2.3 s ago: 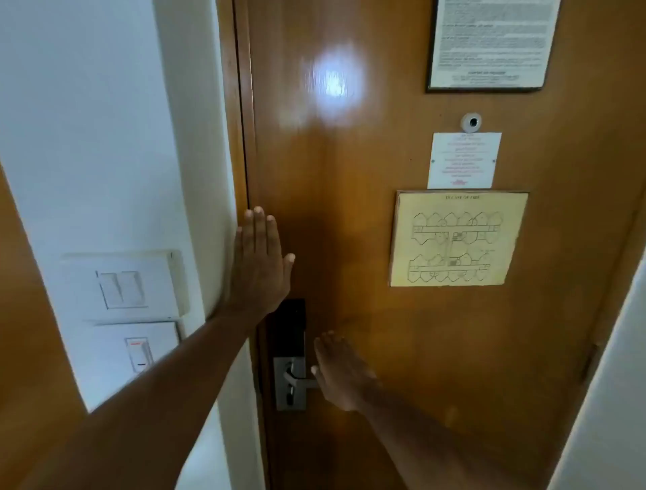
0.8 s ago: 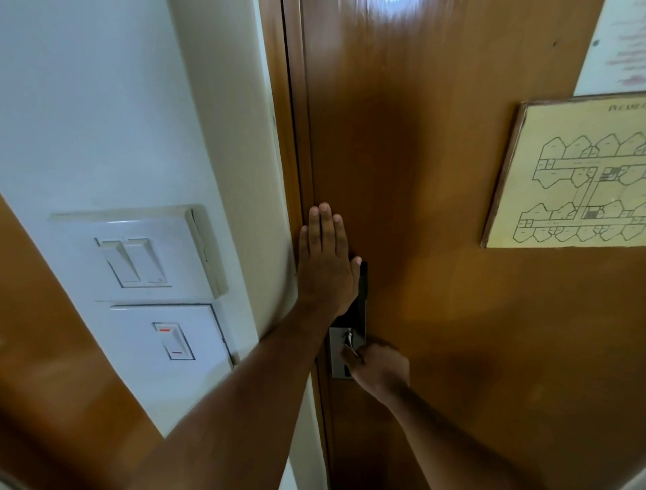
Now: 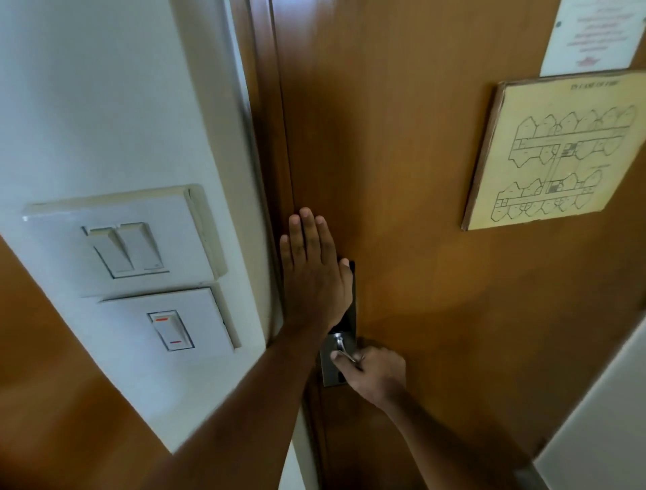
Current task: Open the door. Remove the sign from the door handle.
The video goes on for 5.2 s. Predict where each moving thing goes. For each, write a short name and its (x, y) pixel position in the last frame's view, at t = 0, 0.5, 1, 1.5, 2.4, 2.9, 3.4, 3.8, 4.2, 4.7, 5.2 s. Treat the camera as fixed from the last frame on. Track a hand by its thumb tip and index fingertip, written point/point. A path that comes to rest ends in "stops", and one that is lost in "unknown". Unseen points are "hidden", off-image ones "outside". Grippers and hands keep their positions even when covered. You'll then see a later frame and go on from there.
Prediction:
brown wooden door: (459, 253) (491, 299) (517, 361) (584, 389) outside outside outside outside outside outside outside
left hand: (343, 257)/(314, 215) (363, 297)/(336, 250) (424, 439)/(402, 352) outside outside outside outside outside outside outside outside
right hand: (334, 352)/(367, 380) (351, 387)/(375, 419) (405, 475)/outside outside outside unknown

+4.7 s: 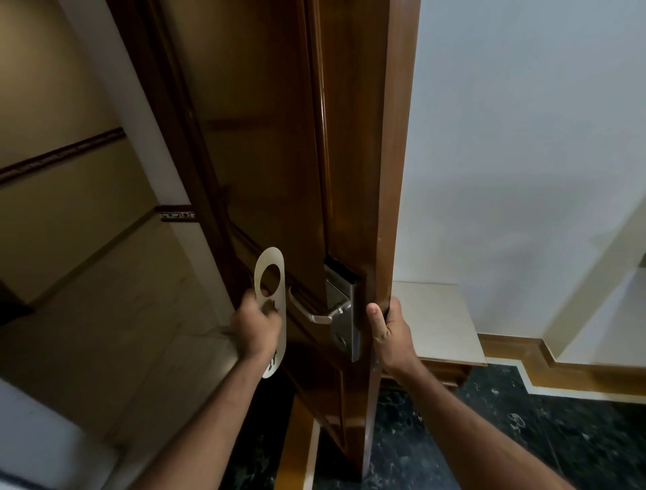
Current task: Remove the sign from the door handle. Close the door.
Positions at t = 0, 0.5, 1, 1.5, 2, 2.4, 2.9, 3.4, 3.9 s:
brown wooden door: (293, 232) (286, 237) (281, 240) (255, 246) (185, 271) (140, 278) (48, 261) (73, 196) (60, 197)
white do-not-disturb sign: (272, 312) (324, 375) (318, 422) outside outside outside outside outside outside
left hand: (272, 308)/(269, 299) (309, 351)/(311, 348) (300, 372)/(310, 355) (258, 376)/(251, 337) (190, 407)/(182, 378) (24, 434)/outside outside outside outside
right hand: (371, 305)/(372, 309) (361, 309)/(364, 312) (340, 335)/(345, 319) (294, 371)/(300, 350) (267, 349)/(247, 345) (203, 378)/(212, 355) (118, 394)/(131, 385) (49, 400)/(93, 386) (43, 404)/(83, 387)

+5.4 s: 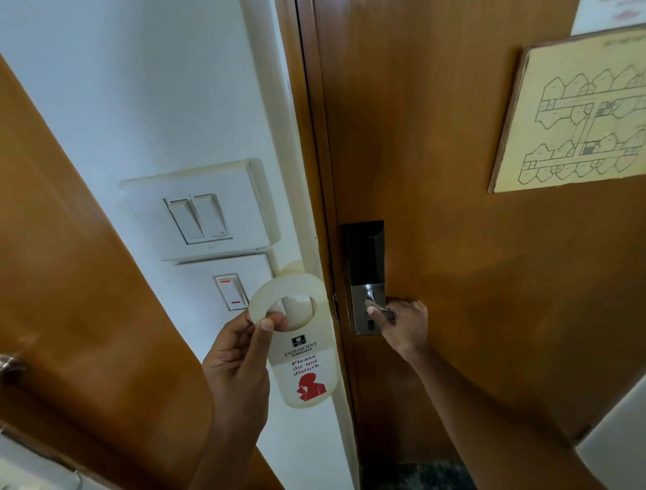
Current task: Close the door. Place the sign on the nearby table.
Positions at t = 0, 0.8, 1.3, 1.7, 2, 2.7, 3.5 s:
white do-not-disturb sign: (298, 343) (298, 345) (295, 345) (325, 338) (405, 331) outside outside
left hand: (260, 324)/(266, 315) (265, 326)/(268, 315) (267, 323)/(269, 313) (297, 311)/(291, 305) (362, 302)/(366, 298) outside outside
right hand: (370, 306)/(384, 321) (367, 305)/(385, 325) (365, 305)/(386, 316) (392, 332)/(359, 346) (446, 396)/(442, 383) outside unknown

